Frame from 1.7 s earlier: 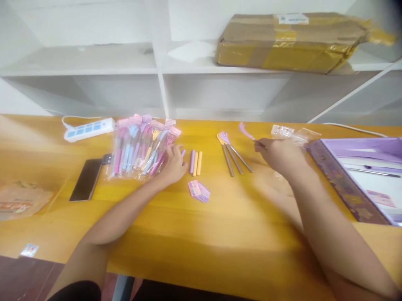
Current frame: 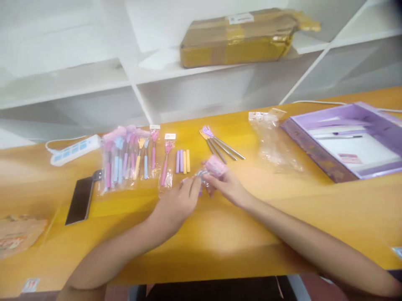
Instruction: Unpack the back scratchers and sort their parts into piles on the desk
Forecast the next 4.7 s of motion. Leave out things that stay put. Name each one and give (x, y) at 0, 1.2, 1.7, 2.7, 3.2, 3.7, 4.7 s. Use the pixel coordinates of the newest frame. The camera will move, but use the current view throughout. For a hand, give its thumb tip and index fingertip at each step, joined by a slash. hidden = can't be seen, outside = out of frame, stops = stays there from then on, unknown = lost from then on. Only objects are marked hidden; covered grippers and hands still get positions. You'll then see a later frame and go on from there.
blue back scratcher with metal shaft: (199, 178) (190, 218) (188, 221) (198, 215) (228, 200) (221, 197) (228, 208)
blue handle grip: hidden (172, 239) (168, 241) (179, 232) (209, 211) (206, 206) (203, 207)
clear plastic wrapper: (201, 176) (195, 213) (192, 213) (198, 214) (263, 176) (271, 163) (285, 142)
left hand: (181, 186)/(194, 172) (209, 213)/(214, 193) (205, 218)/(214, 202) (209, 217)/(209, 212) (208, 212)/(213, 220) (207, 208)/(208, 216) (206, 208)/(199, 208)
right hand: (207, 171)/(205, 163) (224, 177)/(223, 178) (218, 184)/(218, 187) (225, 183)/(230, 199) (286, 160)/(274, 171) unknown

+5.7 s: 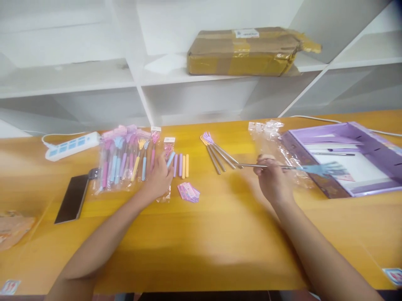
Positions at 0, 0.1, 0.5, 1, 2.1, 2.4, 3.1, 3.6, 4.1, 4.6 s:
blue back scratcher with metal shaft: (289, 168) (275, 163) (237, 149) (223, 146) (225, 149) stops
pink back scratcher with metal shaft: (167, 151) (167, 151) (167, 151) (167, 151) (185, 203) (181, 218) (178, 215) stops
pink handle grip: (163, 180) (163, 180) (163, 180) (163, 180) (166, 218) (167, 237) (159, 231) stops
clear plastic wrapper: (168, 154) (168, 154) (168, 154) (168, 154) (182, 206) (181, 219) (179, 215) (178, 214) (180, 211) (183, 211)
left hand: (171, 166)/(169, 153) (175, 170)/(177, 161) (178, 175)/(182, 170) (164, 165)/(162, 160) (190, 196)/(199, 188) (196, 203)/(201, 190) (193, 208)/(200, 187) (191, 208)/(200, 189) stops
right hand: (267, 158)/(270, 169) (258, 157)/(262, 166) (233, 152)/(237, 148) (223, 146)/(224, 146) (210, 178)/(212, 163) (204, 189)/(203, 178) (208, 185)/(210, 179) (207, 184)/(210, 180) (214, 183)/(208, 183) (214, 182)/(212, 185)

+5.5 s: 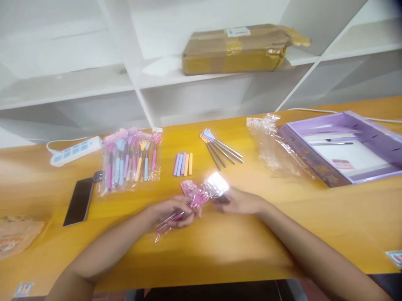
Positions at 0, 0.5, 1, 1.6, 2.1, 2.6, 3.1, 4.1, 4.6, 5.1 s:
pink back scratcher with metal shaft: (183, 212) (207, 200) (205, 205) (211, 190) (206, 242) (207, 252) (212, 244) (210, 235) (206, 253) (209, 256)
pink handle grip: (166, 227) (194, 213) (192, 214) (199, 197) hidden hidden hidden hidden (189, 226) (186, 221)
clear plastic wrapper: (192, 206) (225, 167) (255, 156) (277, 148) stops
left hand: (191, 214)/(198, 219) (189, 226)/(202, 229) (195, 229)/(196, 233) (202, 204)/(198, 211) (199, 217)/(193, 224) (197, 207)/(186, 220) (196, 210)/(190, 216) (191, 202)/(184, 211) (194, 203)/(184, 214) (189, 197)/(180, 209)
right hand: (207, 201)/(206, 196) (259, 139)/(253, 159) unknown

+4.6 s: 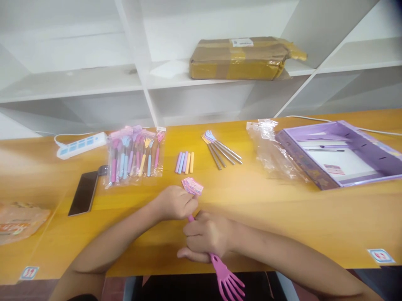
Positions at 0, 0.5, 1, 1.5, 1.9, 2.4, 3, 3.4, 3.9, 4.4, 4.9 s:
pink back scratcher with metal shaft: (205, 242) (207, 244) (214, 236) (302, 210) (246, 139) (225, 143) (228, 146) stops
pink handle grip: (190, 218) (188, 213) (175, 181) (165, 158) (172, 161) stops
pink back scratcher with metal shaft: (158, 148) (158, 148) (158, 148) (158, 148) (158, 148) (158, 148) (157, 148) (160, 154) (225, 192) (212, 191) (197, 186)
pink handle grip: (156, 159) (156, 159) (156, 159) hidden hidden hidden (159, 158) (165, 175) (178, 212) (166, 222) (164, 219)
clear plastic wrapper: (158, 152) (158, 152) (158, 152) (158, 152) (158, 152) (158, 152) (159, 151) (162, 153) (197, 197) (181, 210) (176, 210)
left hand: (195, 197)/(185, 207) (191, 191)/(182, 202) (191, 191)/(184, 200) (161, 161)/(162, 159) (169, 169)/(171, 156) (163, 163)/(167, 155) (160, 165)/(157, 149) (157, 163)/(157, 155) (196, 199)/(203, 200) (201, 201)/(200, 183) (199, 198)/(201, 184)
right hand: (178, 257)/(200, 249) (186, 262)/(210, 258) (185, 230)/(199, 229) (278, 201)/(260, 211) (242, 137)/(241, 141) (225, 142)/(226, 146) (236, 135)/(233, 140) (221, 162)/(220, 168) (215, 176)/(210, 172) (202, 190)/(201, 180) (209, 183)/(208, 181)

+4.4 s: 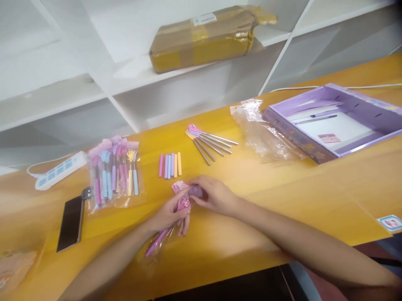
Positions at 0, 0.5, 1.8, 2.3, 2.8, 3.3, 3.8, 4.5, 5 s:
pink back scratcher with metal shaft: (172, 224) (168, 221) (185, 210) (176, 217) (177, 211) (188, 213) (204, 216) (219, 222) (261, 152)
pink handle grip: (155, 245) (153, 240) (181, 218) (159, 236) (161, 236) (174, 241) (195, 219) (209, 242) outside
clear plastic wrapper: (172, 224) (168, 222) (188, 194) (233, 138) (254, 141) stops
left hand: (191, 210)/(191, 186) (188, 207)/(192, 188) (181, 233)/(192, 224) (187, 228)/(192, 226) (182, 221)/(184, 213) (193, 225)/(198, 210) (194, 226)/(191, 232) (218, 234)/(202, 255) outside
right hand: (192, 196)/(189, 185) (199, 185)/(198, 183) (202, 170)/(209, 182) (244, 124)/(252, 124) (254, 107)/(253, 109) (212, 203)/(214, 195) (210, 213)/(211, 220) (200, 221)/(218, 224) (243, 151)/(260, 158)

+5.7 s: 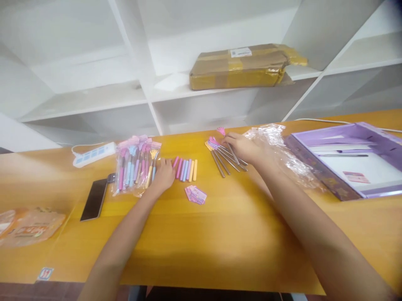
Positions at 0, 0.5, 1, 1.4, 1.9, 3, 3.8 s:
yellow back scratcher in clear wrapper: (151, 167) (151, 167) (151, 167) (152, 165) (161, 164) (189, 226) (189, 226)
left hand: (172, 168)/(173, 163) (173, 168)/(173, 164) (173, 168)/(174, 164) (157, 161)/(151, 154) (161, 168)/(165, 158) (208, 199)/(209, 199) (210, 202)/(212, 204)
right hand: (227, 143)/(222, 146) (225, 146)/(220, 145) (222, 150)/(225, 149) (229, 153)/(230, 156) (226, 177)/(226, 164) (214, 197)/(210, 191) (217, 191)/(214, 189)

